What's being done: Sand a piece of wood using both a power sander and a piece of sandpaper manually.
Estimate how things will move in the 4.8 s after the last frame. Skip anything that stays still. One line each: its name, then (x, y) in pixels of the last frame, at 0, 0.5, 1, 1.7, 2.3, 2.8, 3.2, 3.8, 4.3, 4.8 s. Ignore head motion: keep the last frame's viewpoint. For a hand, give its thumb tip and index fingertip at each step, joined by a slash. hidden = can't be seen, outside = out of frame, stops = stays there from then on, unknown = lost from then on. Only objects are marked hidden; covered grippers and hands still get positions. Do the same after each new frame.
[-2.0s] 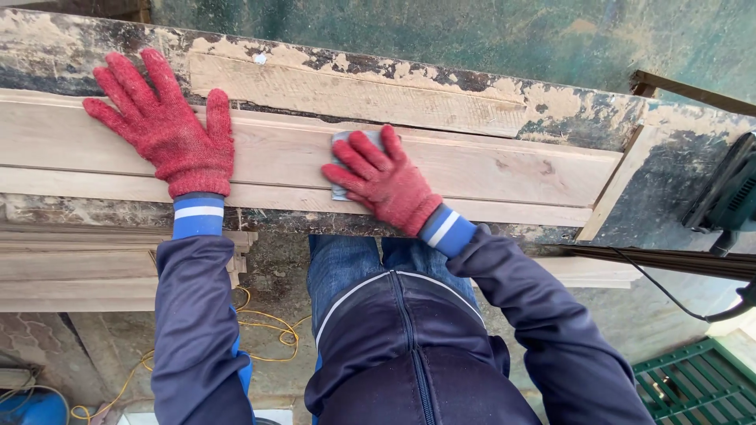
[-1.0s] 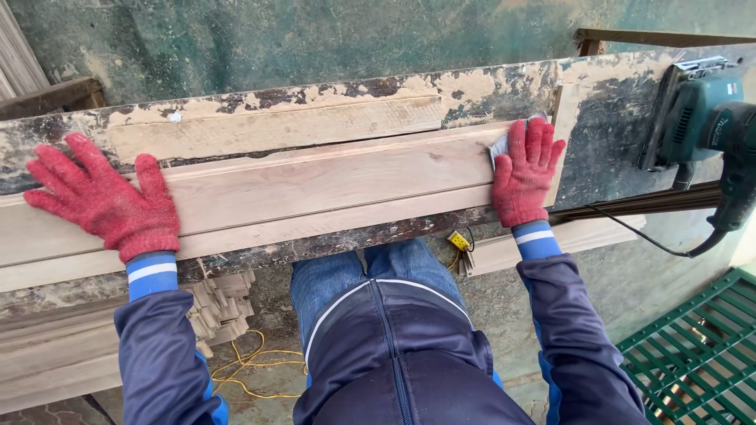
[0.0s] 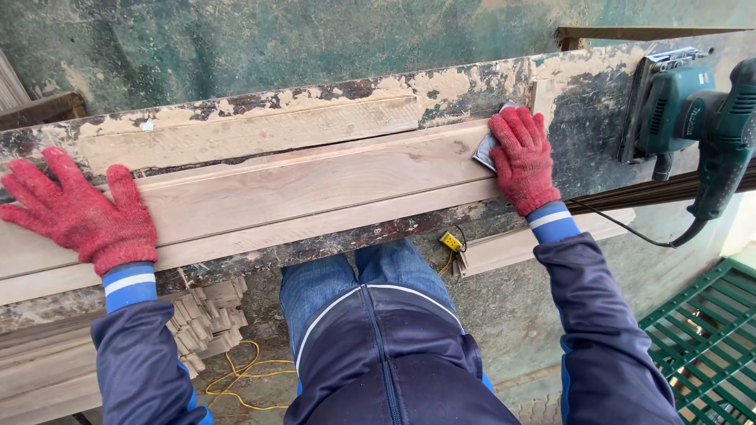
folded blue-grey sandpaper: (496, 142) (486, 139) (488, 141) (432, 156) (490, 139) (421, 158) (329, 170) (442, 147) (289, 185) (334, 172)
left hand: (121, 167)/(52, 146) (124, 168)/(57, 146) (123, 168)/(60, 146) (125, 169)/(59, 146) (128, 164)/(61, 140) (126, 161)/(60, 139) (128, 161)/(64, 137) (122, 168)/(55, 147) (141, 163)/(63, 144) outside
right hand: (492, 149)/(490, 119) (483, 136)/(488, 123) (488, 128)/(489, 122) (440, 140)/(440, 133) (488, 131)/(488, 124) (418, 148)/(418, 135) (343, 168)/(337, 147) (456, 132)/(454, 127) (301, 175)/(291, 168) (336, 164)/(332, 159)

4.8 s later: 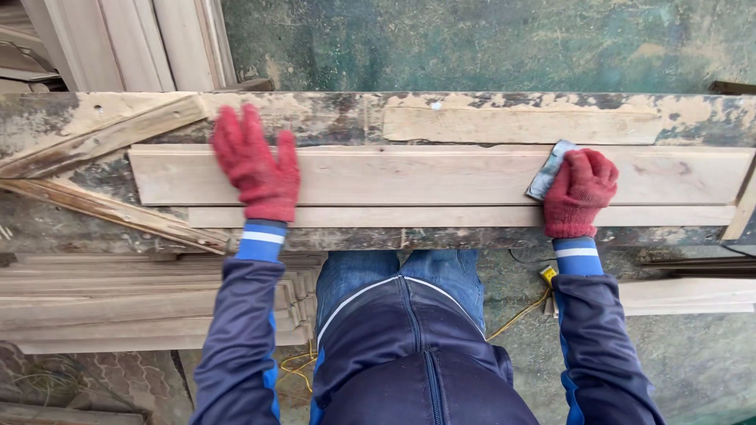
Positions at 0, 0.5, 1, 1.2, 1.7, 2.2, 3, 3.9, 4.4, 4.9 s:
folded blue-grey sandpaper: (552, 171) (344, 168) (346, 176) (502, 156) (348, 175) (312, 177) (168, 181) (390, 183) (455, 225) (221, 272)
long pale bevelled wooden plank: (439, 176) (439, 176) (439, 176) (439, 176) (439, 176) (439, 176) (399, 179) (448, 176) (464, 228) (337, 250)
left hand: (293, 135)/(252, 106) (232, 137)/(180, 112) (236, 139)/(186, 112) (236, 139)/(189, 109) (243, 139)/(193, 112) (234, 142)/(180, 124) (167, 184)/(170, 172) (174, 177)/(190, 197) (139, 234)/(166, 217) (37, 251)/(58, 219)
right hand: (556, 164)/(556, 159) (359, 162)/(352, 153) (361, 171)/(358, 154) (512, 140)/(510, 134) (355, 171)/(352, 159) (311, 179)/(312, 164) (173, 184)/(164, 166) (383, 184)/(394, 165) (455, 226)/(469, 208) (219, 299)/(206, 247)

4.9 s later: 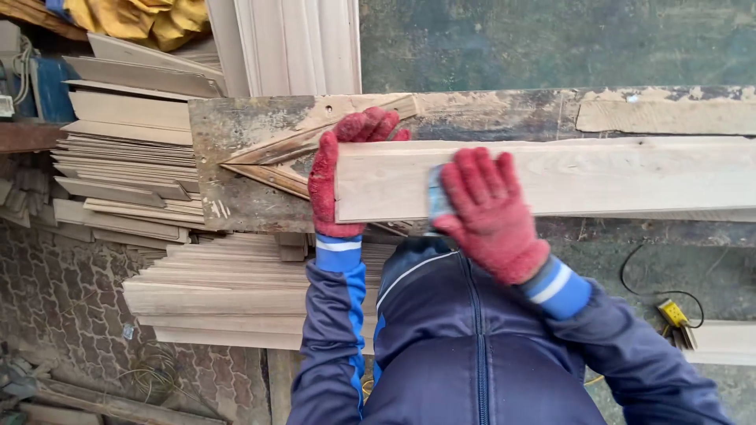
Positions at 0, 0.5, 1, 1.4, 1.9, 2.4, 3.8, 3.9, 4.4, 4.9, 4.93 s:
folded blue-grey sandpaper: (443, 195) (467, 199) (466, 202) (365, 201) (437, 211) (452, 191) (329, 216) (343, 208) (551, 202) (428, 207) (432, 206)
long pale bevelled wooden plank: (579, 177) (576, 186) (632, 175) (559, 184) (549, 199) (537, 184) (557, 181) stops
left hand: (326, 137)/(356, 110) (309, 139)/(336, 129) (312, 143)/(341, 153) (279, 163)/(307, 163) (315, 186)/(323, 179) (339, 164)/(320, 137) (343, 163)/(332, 135) (347, 163)/(334, 134) (368, 168)/(337, 131) (413, 160)/(383, 133) (413, 160)/(384, 133)
right hand: (428, 223)/(440, 167) (445, 226)/(465, 166) (448, 233)/(456, 175) (363, 233)/(361, 177) (430, 229)/(429, 187) (448, 206)/(447, 171) (328, 223)/(326, 199) (345, 221)/(344, 192) (542, 218)/(552, 185) (436, 222)/(429, 186) (443, 222)/(434, 187)

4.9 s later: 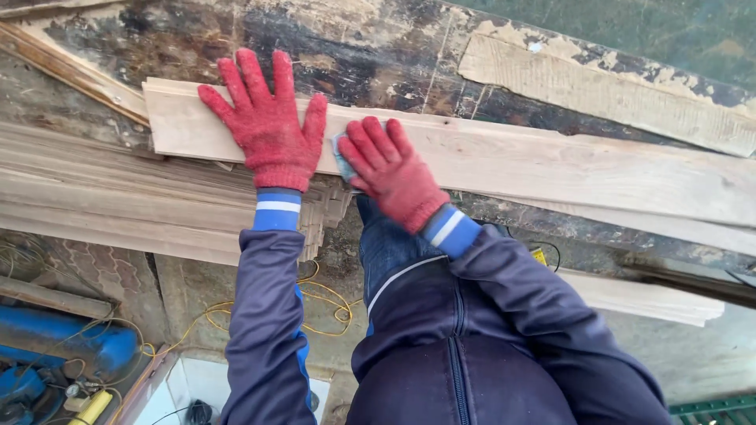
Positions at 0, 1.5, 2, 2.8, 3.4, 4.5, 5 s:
folded blue-grey sandpaper: (346, 159) (439, 166) (413, 171) (382, 166) (166, 154) (325, 149) (571, 143)
long pale bevelled wooden plank: (484, 157) (484, 157) (484, 157) (406, 180) (318, 184) (463, 164) (505, 150)
left hand: (323, 96)/(279, 50) (314, 97)/(274, 55) (301, 108)/(267, 69) (274, 190)/(269, 171) (100, 154)/(96, 147) (134, 148)/(136, 140) (274, 92)/(212, 61)
right hand: (358, 180)/(349, 135) (437, 186)/(434, 144) (402, 185)/(409, 146) (373, 185)/(381, 139) (174, 166)/(138, 130) (331, 163)/(328, 120) (551, 156)/(582, 118)

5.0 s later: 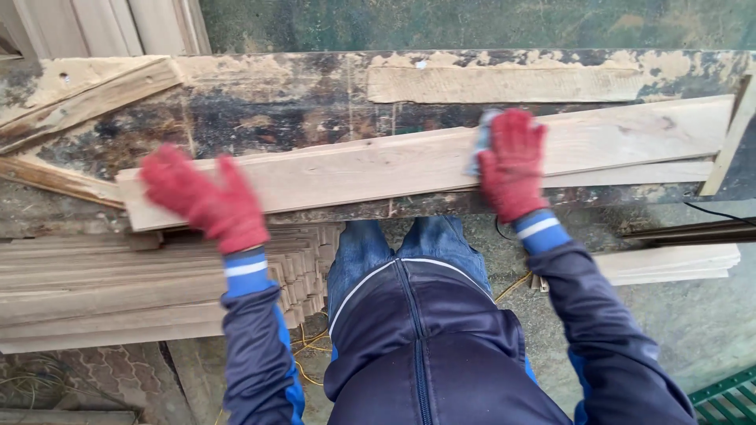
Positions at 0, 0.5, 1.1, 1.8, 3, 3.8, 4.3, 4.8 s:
folded blue-grey sandpaper: (487, 142) (515, 159) (569, 151) (556, 160) (665, 133) (653, 138) (675, 118) (662, 129)
long pale bevelled wooden plank: (425, 161) (441, 150) stops
left hand: (225, 161)/(165, 149) (350, 124)/(320, 97) (343, 128)/(314, 103) (342, 129)/(314, 102) (344, 122)/(324, 89) (478, 102)/(462, 66) stops
right hand: (476, 157)/(487, 119) (499, 181)/(505, 140) (547, 175)/(554, 136) (537, 182)/(539, 143) (649, 137)/(670, 107) (628, 159)/(642, 120) (647, 132)/(671, 93) (646, 133)/(664, 99)

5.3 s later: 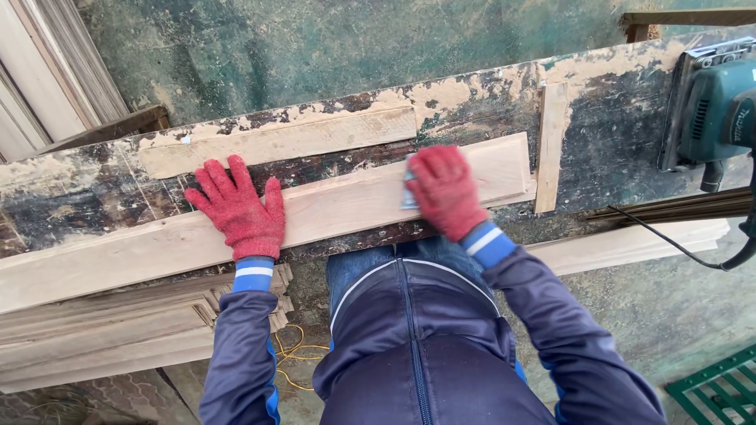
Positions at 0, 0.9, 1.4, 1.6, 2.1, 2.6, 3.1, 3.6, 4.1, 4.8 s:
folded blue-grey sandpaper: (413, 183) (432, 182) (499, 148) (502, 192) (501, 193) (446, 217) (373, 232) (451, 215) (543, 184) (574, 215)
long pale bevelled wooden plank: (224, 230) (224, 230) (224, 230) (224, 230) (224, 230) (224, 230) (224, 230) (224, 230) (265, 227) (291, 231)
left hand: (277, 181)/(234, 156) (276, 178)/(232, 156) (277, 175)/(232, 152) (277, 174)/(232, 152) (278, 175)/(234, 153) (274, 185)/(229, 163) (273, 182)/(230, 160) (267, 181)/(225, 160) (314, 233)/(264, 178) (308, 232)/(281, 217)
right hand: (401, 180)/(405, 158) (427, 168)/(432, 155) (511, 167)/(520, 164) (512, 170)/(521, 170) (508, 174)/(518, 172) (435, 221)/(429, 199) (364, 233)/(356, 214) (442, 212)/(438, 193) (539, 182)/(563, 160) (589, 207)/(614, 201)

